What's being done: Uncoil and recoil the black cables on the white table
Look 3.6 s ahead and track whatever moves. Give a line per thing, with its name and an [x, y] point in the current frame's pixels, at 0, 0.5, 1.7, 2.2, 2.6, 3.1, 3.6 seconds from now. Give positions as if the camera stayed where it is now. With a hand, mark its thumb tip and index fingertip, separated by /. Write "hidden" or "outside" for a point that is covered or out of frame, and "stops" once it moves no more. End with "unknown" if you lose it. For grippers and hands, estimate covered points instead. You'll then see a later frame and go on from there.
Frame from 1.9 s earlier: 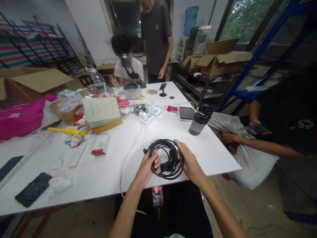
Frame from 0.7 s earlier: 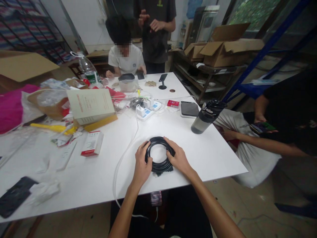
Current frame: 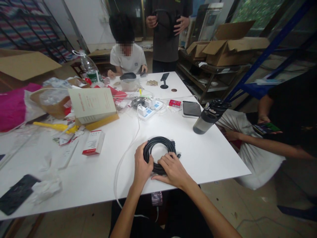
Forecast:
black cable: [160, 155] [164, 154] [164, 154] [162, 154] [164, 143] [170, 126] [169, 129]
left hand: [149, 155]/[147, 143] [152, 154]/[151, 143] [133, 171]/[140, 164] [134, 170]/[141, 166] [133, 170]/[140, 166] stops
right hand: [152, 178]/[158, 167] [161, 176]/[164, 164] [199, 158]/[194, 154] [177, 166]/[176, 158] [156, 158]/[161, 152] [162, 137]/[166, 135] [197, 102]/[193, 113]

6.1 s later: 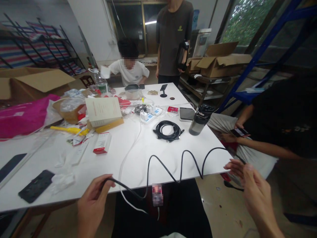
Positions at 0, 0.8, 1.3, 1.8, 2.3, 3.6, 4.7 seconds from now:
black cable: [180, 167] [168, 157] [162, 157] stops
black cable: hidden hidden hidden hidden hidden [218, 112] [192, 163]
left hand: [112, 180]/[110, 176] [152, 159]/[153, 152] [147, 164]/[155, 157] [149, 163]/[152, 153] [159, 173]/[159, 161] [160, 169]/[159, 158] [121, 166]/[121, 159]
right hand: [243, 165]/[229, 162] [167, 173]/[169, 176] [158, 171]/[164, 170] [168, 149]/[169, 145] [165, 139]/[165, 135] [253, 119]/[237, 127] [248, 170]/[235, 170]

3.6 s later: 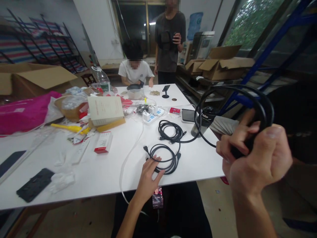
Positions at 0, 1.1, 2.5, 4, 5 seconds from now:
black cable: [230, 116] [198, 167] [161, 161] hidden hidden
black cable: hidden hidden hidden [185, 114] [196, 175]
left hand: [162, 171]/[162, 160] [124, 167]/[124, 160] [154, 168]/[158, 161] [158, 173]/[153, 161] [79, 181]/[90, 173]
right hand: [270, 124]/[251, 132] [255, 176]/[241, 175] [157, 177]/[160, 171] [195, 113]/[194, 121] unknown

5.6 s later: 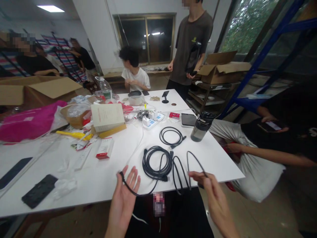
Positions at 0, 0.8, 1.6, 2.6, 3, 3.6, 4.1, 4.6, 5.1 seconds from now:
black cable: [171, 137] [171, 137] [171, 137] [171, 136] [174, 137] [186, 148] [224, 170] [181, 178] [176, 161]
black cable: [176, 175] [162, 157] [157, 158] hidden hidden hidden hidden hidden hidden
left hand: [121, 175]/[126, 166] [146, 148]/[152, 148] [150, 159]/[144, 150] [146, 157]/[141, 150] [147, 157]/[143, 150] [150, 159]/[147, 151] [150, 158]/[147, 151] [182, 192]/[186, 183] [132, 170]/[136, 164]
right hand: [204, 180]/[196, 176] [157, 179]/[153, 166] [150, 180]/[152, 163] [175, 148]/[175, 142] [175, 146]/[175, 145] [179, 159]/[182, 157] [210, 176]/[212, 181] [183, 204]/[181, 181] [225, 175]/[217, 174]

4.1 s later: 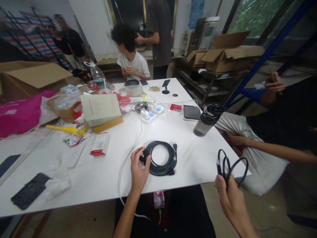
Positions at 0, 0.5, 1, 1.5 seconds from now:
black cable: [231, 169] [187, 183] [179, 161] [180, 161]
left hand: [149, 156]/[146, 149] [187, 200]/[190, 188] [127, 174]/[133, 165] [88, 173]/[92, 166]
right hand: [215, 176]/[216, 180] [187, 211]/[185, 186] [236, 178]/[225, 175] unknown

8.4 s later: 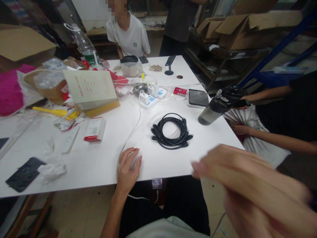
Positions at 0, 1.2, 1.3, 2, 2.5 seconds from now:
black cable: hidden [189, 110] [204, 106] [183, 154] [186, 165]
left hand: [140, 157]/[141, 150] [139, 165]/[141, 160] [139, 165]/[141, 160] [161, 195]/[174, 198] [113, 178]/[116, 169]
right hand: [209, 176]/[197, 167] [198, 113]/[193, 120] [214, 108]/[205, 118] [201, 163]/[189, 169] [253, 167]/[227, 162]

